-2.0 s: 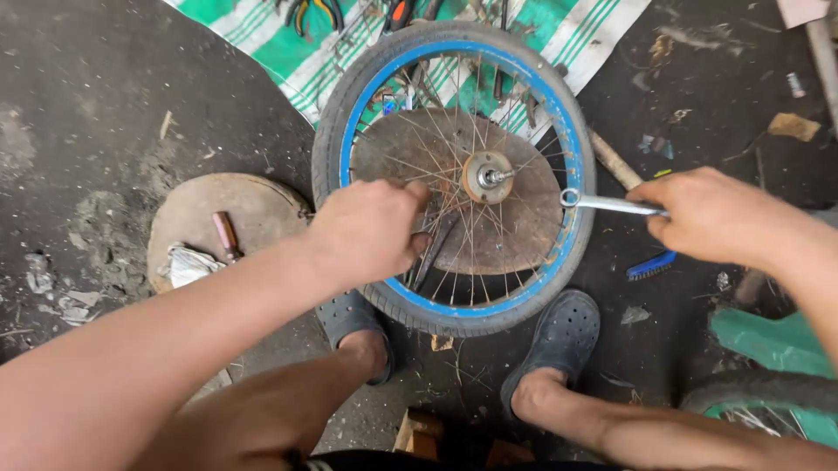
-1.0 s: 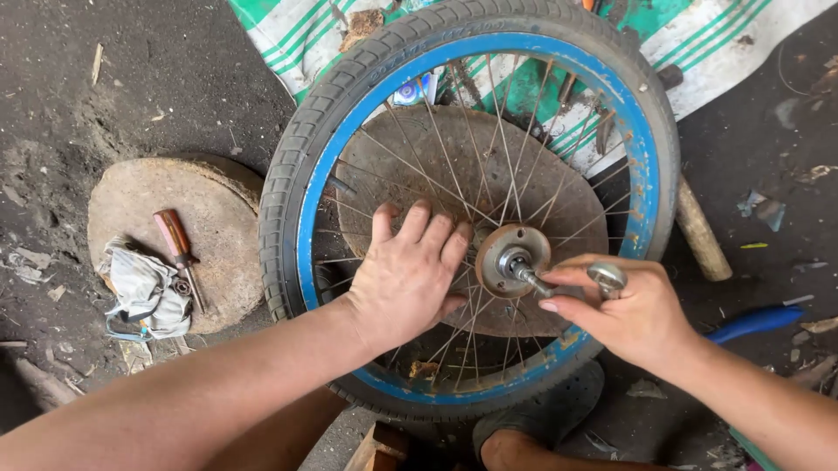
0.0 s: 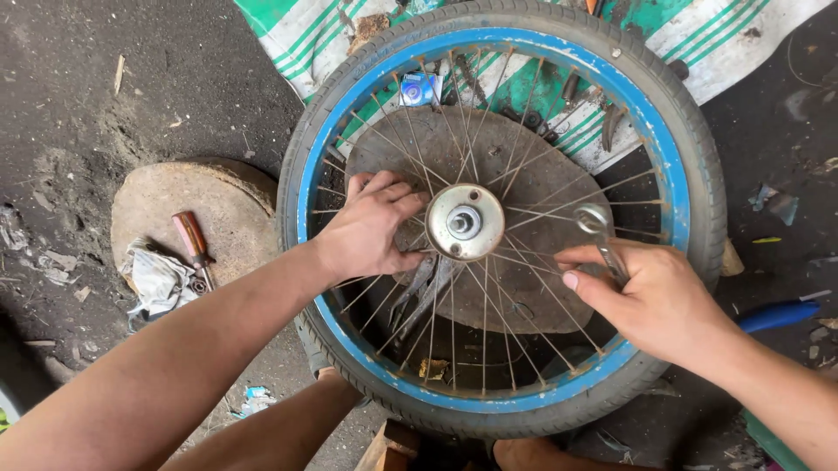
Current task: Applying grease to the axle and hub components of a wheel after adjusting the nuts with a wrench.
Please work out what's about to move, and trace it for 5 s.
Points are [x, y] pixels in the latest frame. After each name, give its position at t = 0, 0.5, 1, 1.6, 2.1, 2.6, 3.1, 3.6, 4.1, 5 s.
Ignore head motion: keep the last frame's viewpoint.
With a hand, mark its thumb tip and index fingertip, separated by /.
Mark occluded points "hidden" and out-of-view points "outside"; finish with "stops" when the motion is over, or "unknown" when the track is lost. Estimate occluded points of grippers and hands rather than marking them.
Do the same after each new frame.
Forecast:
silver combination wrench: [614, 267] [691, 316] [673, 323] [678, 336] [671, 334] [670, 330] [670, 330] [668, 328] [668, 330] [683, 355]
left hand: [421, 261]/[424, 202] [426, 254]/[424, 188] [454, 217]/[478, 197] [445, 215]/[482, 184] [447, 216]/[486, 183] [452, 211]/[483, 189] [453, 196]/[492, 184] [434, 201]/[473, 169] [449, 212]/[491, 188] [437, 223]/[495, 199]
right hand: [573, 274]/[557, 259] [644, 313]/[610, 294] [636, 330]/[606, 316] [643, 344]/[615, 326] [642, 343]/[616, 328] [641, 340]/[617, 325] [639, 337]/[615, 325] [638, 333]/[615, 321] [637, 335]/[614, 322] [654, 356]/[622, 345]

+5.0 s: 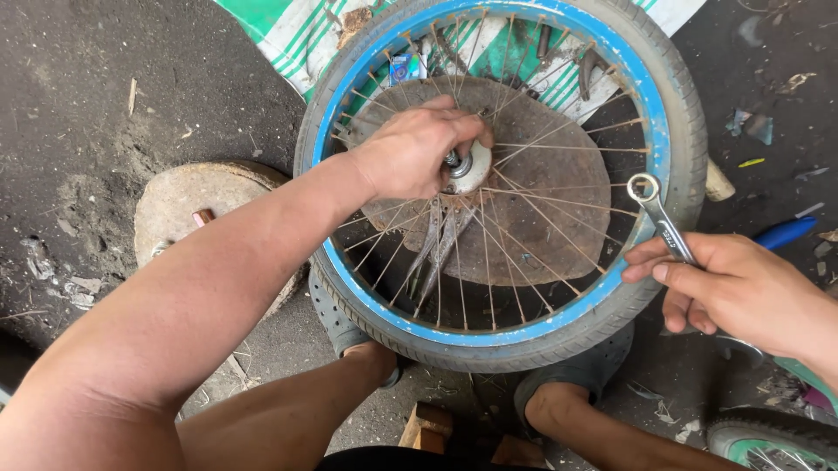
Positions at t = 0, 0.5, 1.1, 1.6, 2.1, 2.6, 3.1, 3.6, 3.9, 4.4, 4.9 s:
bicycle wheel with blue rim: [495, 173] [493, 175] [498, 174] [501, 175] [485, 176] [479, 172] [481, 175] [490, 185] [506, 182] [496, 184] [487, 189]
silver combination wrench: [686, 260] [685, 248] [676, 249] [685, 253] [686, 249] [672, 256] [670, 241] [641, 236] [652, 237] [641, 246] [653, 243]
left hand: [437, 179]/[487, 147] [397, 155]/[408, 132] [430, 186]/[468, 154] [434, 182]/[455, 150] [434, 239]/[417, 165] [473, 240]/[448, 200] [480, 237]/[448, 211] [495, 253]/[462, 231] [480, 258]/[454, 233] [458, 242]/[433, 224] [472, 254]/[440, 237]
right hand: [660, 267]/[629, 267] [660, 252]/[625, 250] [667, 258]/[622, 254] [671, 259]/[631, 257] [677, 255]/[639, 241] [663, 266]/[626, 255] [655, 260]/[614, 239] [601, 258]/[588, 217] [609, 248]/[596, 230] [619, 253]/[595, 251] [622, 253]/[601, 246]

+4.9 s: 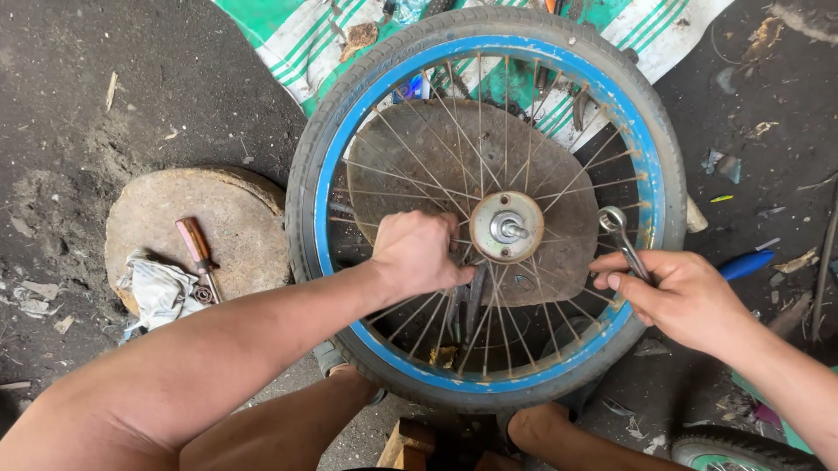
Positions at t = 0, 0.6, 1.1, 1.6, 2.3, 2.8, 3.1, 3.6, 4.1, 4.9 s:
silver combination wrench: [642, 272] [630, 274] [644, 273] [643, 277] [646, 280] [645, 281] [642, 281] [643, 283] [646, 292] [649, 341]
left hand: [470, 275]/[439, 257] [490, 272]/[452, 249] [489, 274]/[451, 249] [482, 275]/[443, 254] [482, 276]/[442, 258] [486, 275]/[461, 259] [487, 277]/[460, 267] [489, 282]/[468, 272] [487, 284]/[477, 275] [449, 279]/[455, 265]
right hand: [613, 280]/[592, 271] [614, 282]/[591, 272] [628, 282]/[603, 275] [628, 286]/[603, 279] [631, 290]/[606, 282] [634, 294]/[606, 285] [634, 295]/[606, 286] [634, 295]/[605, 286] [636, 301]/[608, 291] [648, 338]/[628, 337]

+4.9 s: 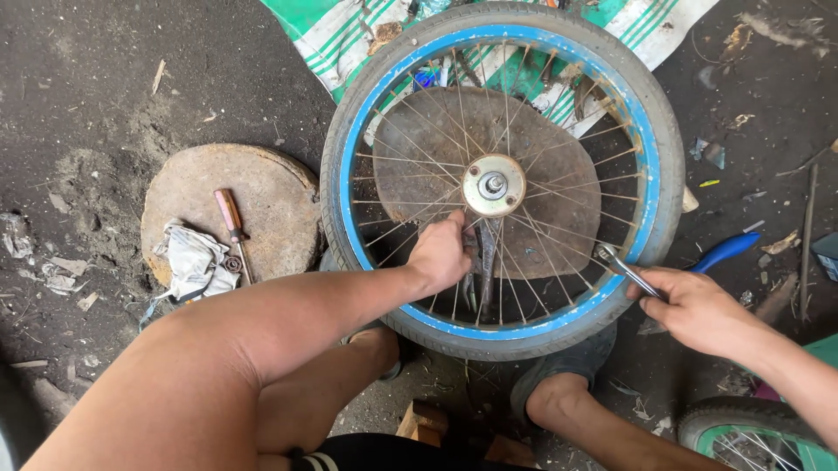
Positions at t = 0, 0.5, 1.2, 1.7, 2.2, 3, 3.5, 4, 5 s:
bicycle wheel with blue rim: [501, 182] [500, 183] [501, 185] [495, 185] [490, 187] [457, 187] [492, 189] [507, 201] [496, 196]
silver combination wrench: [651, 290] [648, 297] [648, 306] [634, 281] [570, 249] [611, 264] stops
left hand: [462, 252]/[467, 239] [468, 253]/[468, 240] [491, 251]/[459, 229] [485, 249]/[453, 218] [480, 242]/[448, 204] [472, 230]/[444, 197] [460, 239]/[434, 189] [485, 242]/[467, 203] [543, 273]/[579, 284]
right hand: [648, 303]/[629, 304] [642, 308]/[619, 310] [636, 317]/[602, 295] [617, 287]/[597, 266] [557, 255]/[550, 241] outside unknown

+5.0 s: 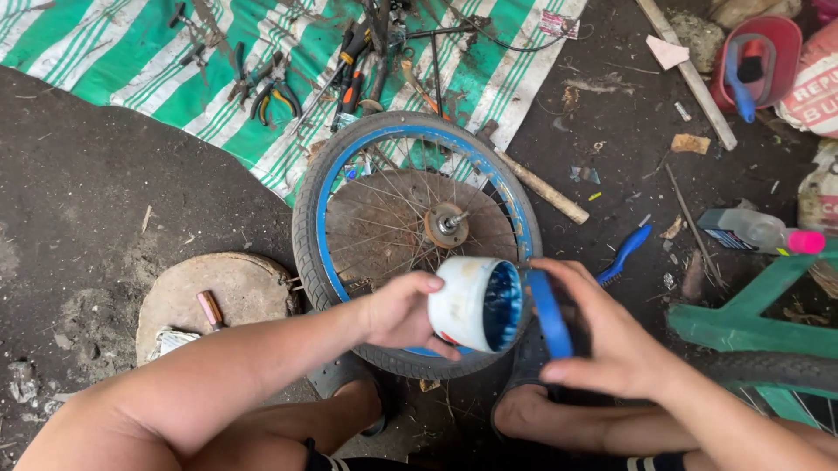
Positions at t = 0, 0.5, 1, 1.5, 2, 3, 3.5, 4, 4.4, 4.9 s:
white grease jar: [477, 304] [451, 280] [453, 236] [480, 235] [496, 252] [439, 189] [419, 168] [419, 177] [422, 183] [424, 188]
blue jar lid: [550, 318] outside hidden hidden hidden hidden hidden hidden hidden hidden
left hand: [442, 286]/[486, 292] [404, 272]/[469, 266] [401, 226]/[469, 201] [439, 210]/[483, 160] [471, 224]/[507, 181] [397, 157]/[430, 136] [348, 124]/[380, 113] [340, 131]/[374, 116] [348, 138]/[380, 121] [354, 139]/[387, 128]
right hand: [544, 374]/[532, 266] [789, 192]/outside unknown

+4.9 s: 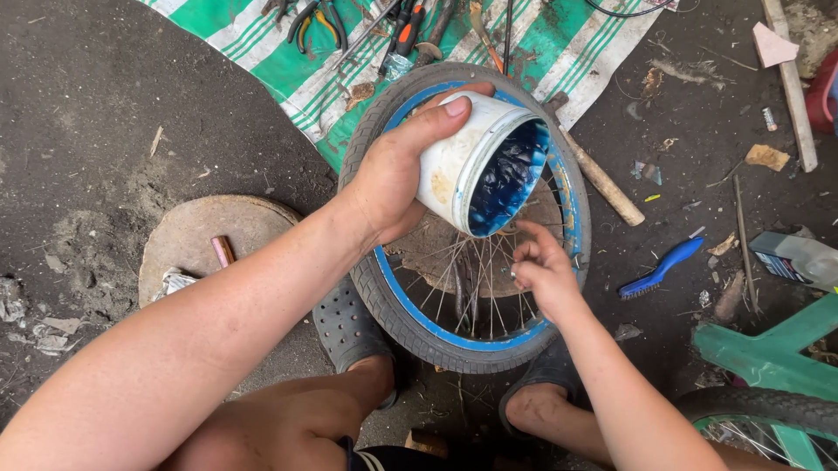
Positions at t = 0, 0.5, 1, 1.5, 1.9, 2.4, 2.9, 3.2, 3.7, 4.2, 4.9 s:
white grease jar: [483, 164] [496, 179] [510, 213] [469, 181] [461, 180] stops
left hand: [462, 103]/[491, 93] [466, 132]/[514, 97] [516, 182]/[539, 141] [477, 140]/[482, 115] [468, 136]/[469, 115] [471, 140]/[475, 118] [470, 142]/[474, 120] [466, 143]/[472, 120] [464, 141]/[469, 116] [465, 131]/[470, 111] [463, 133]/[471, 114]
right hand: [516, 268]/[517, 223] [558, 275]/[573, 243] [506, 291]/[520, 287] [592, 286]/[564, 217] [505, 280]/[515, 217] [503, 278]/[509, 209] [498, 269]/[513, 221] [501, 269]/[506, 208] [497, 272]/[506, 212] [520, 264]/[527, 221] [487, 259]/[504, 216]

